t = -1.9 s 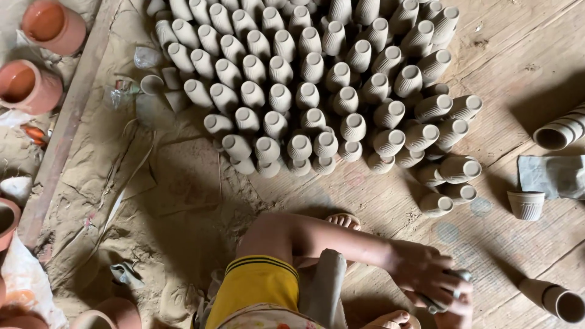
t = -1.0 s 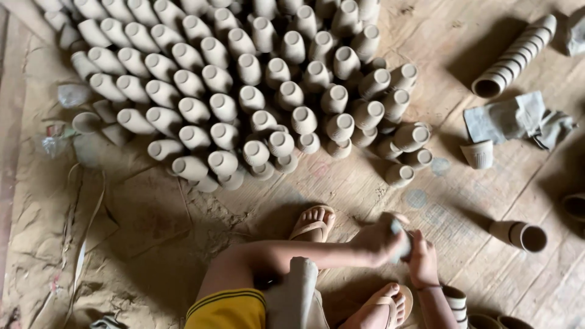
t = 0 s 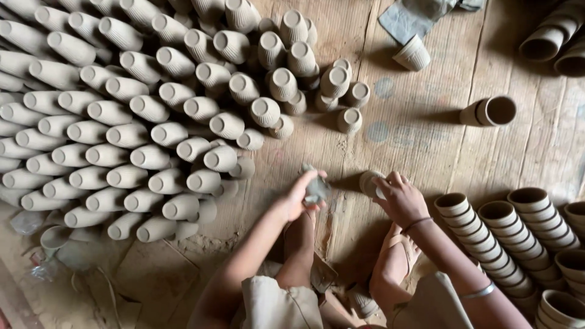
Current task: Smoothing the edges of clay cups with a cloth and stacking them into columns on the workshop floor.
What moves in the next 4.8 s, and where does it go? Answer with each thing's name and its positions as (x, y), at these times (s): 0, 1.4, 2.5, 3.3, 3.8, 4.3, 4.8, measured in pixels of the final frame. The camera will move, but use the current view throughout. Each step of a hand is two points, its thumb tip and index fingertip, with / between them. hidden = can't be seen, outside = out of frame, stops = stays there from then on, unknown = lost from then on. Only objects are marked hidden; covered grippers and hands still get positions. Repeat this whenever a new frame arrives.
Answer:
small grey-green cloth: (315, 187) (315, 180) (368, 204) (374, 204) (351, 199) (357, 198) (372, 195)
ribbed clay cup: (264, 111) (356, 193) (376, 218) (381, 213) (364, 196) (369, 202) (379, 197)
left hand: (313, 169)/(322, 173) (323, 172)/(320, 148) (376, 239)/(390, 213) (381, 239)/(397, 222) (354, 176)/(357, 163) (365, 225)/(376, 199) (372, 202)/(368, 177)
right hand: (374, 201)/(375, 179) (371, 184)/(353, 177) (374, 184)/(360, 185) (374, 210)/(365, 205) (374, 182)/(363, 175) (369, 209)/(359, 200) (383, 178)/(372, 185)

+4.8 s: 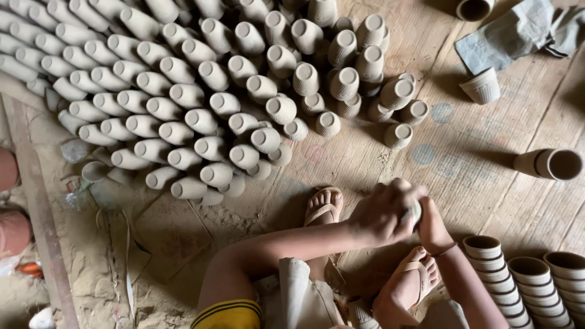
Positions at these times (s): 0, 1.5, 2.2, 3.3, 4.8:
small grey-green cloth: (413, 213) (421, 223) (396, 204) (425, 230) (395, 209)
ribbed clay cup: (413, 218) (419, 225) (407, 209) (423, 230) (408, 215)
left hand: (413, 219)/(413, 195) (416, 234)/(425, 210) (398, 195)/(398, 187) (426, 245)/(435, 217) (397, 188)/(404, 186)
right hand: (420, 200)/(405, 204) (414, 214)/(416, 201) (415, 203)/(405, 198) (431, 211)/(408, 206) (424, 203)/(414, 204)

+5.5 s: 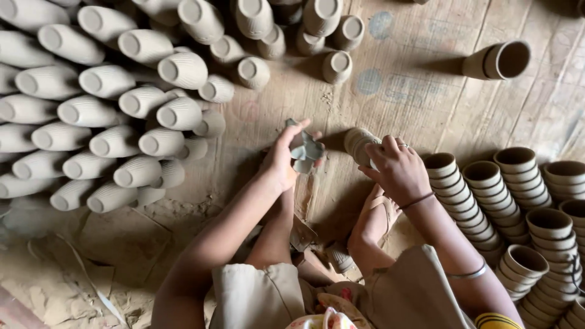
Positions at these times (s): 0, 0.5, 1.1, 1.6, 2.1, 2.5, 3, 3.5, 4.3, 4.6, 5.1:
small grey-green cloth: (304, 149) (304, 159) (308, 159) (321, 147) (353, 161) (353, 138) (346, 159) (334, 143) (334, 152) (353, 175) (340, 135)
ribbed clay cup: (336, 67) (326, 76) (350, 90) (335, 154) (357, 161) (359, 156) (356, 156) (352, 155) (348, 169) (362, 180) (361, 148)
left hand: (297, 123)/(305, 122) (298, 132)/(301, 136) (297, 133)/(307, 135) (319, 146)/(315, 99) (363, 178)/(363, 147) (357, 141)/(353, 119) (348, 175)/(354, 141) (329, 137)/(335, 121) (339, 143)/(338, 123) (361, 185)/(354, 147) (344, 131)/(348, 112)
right hand: (362, 170)/(368, 148) (338, 91)/(329, 60) (350, 100)/(359, 53) (354, 137)/(333, 123) (369, 133)/(355, 128) (380, 123)/(366, 121) (373, 123)/(356, 127) (366, 123)/(353, 126) (361, 137)/(355, 134) (364, 158)/(355, 135) (366, 123)/(365, 121)

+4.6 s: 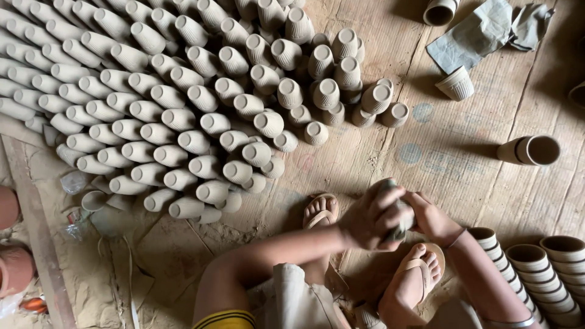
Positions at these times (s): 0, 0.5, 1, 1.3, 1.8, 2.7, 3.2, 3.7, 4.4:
small grey-green cloth: (395, 215) (384, 185) (394, 192) (372, 191) (354, 187) (347, 198) (319, 191) (321, 196) (325, 199)
ribbed clay cup: (403, 215) (396, 192) (403, 198) (411, 206) (418, 206) (400, 258) hidden hidden hidden
short stack of nested clay cups: (407, 204) (407, 204) (407, 204) (407, 204) (407, 204) (404, 231) outside outside outside
left hand: (401, 225)/(398, 191) (389, 181)/(393, 168) (398, 195)/(401, 176) (365, 172)/(383, 177) (343, 169)/(360, 170) (343, 183)/(355, 186) (320, 176)/(328, 178) (325, 183)/(330, 183) (329, 187)/(333, 188)
right hand: (404, 213)/(397, 192) (409, 177)/(408, 178) (412, 182)/(397, 192) (434, 183)/(412, 189) (401, 213)/(424, 198) (385, 247)/(413, 206) outside (581, 258)/outside (559, 219)/(570, 196)

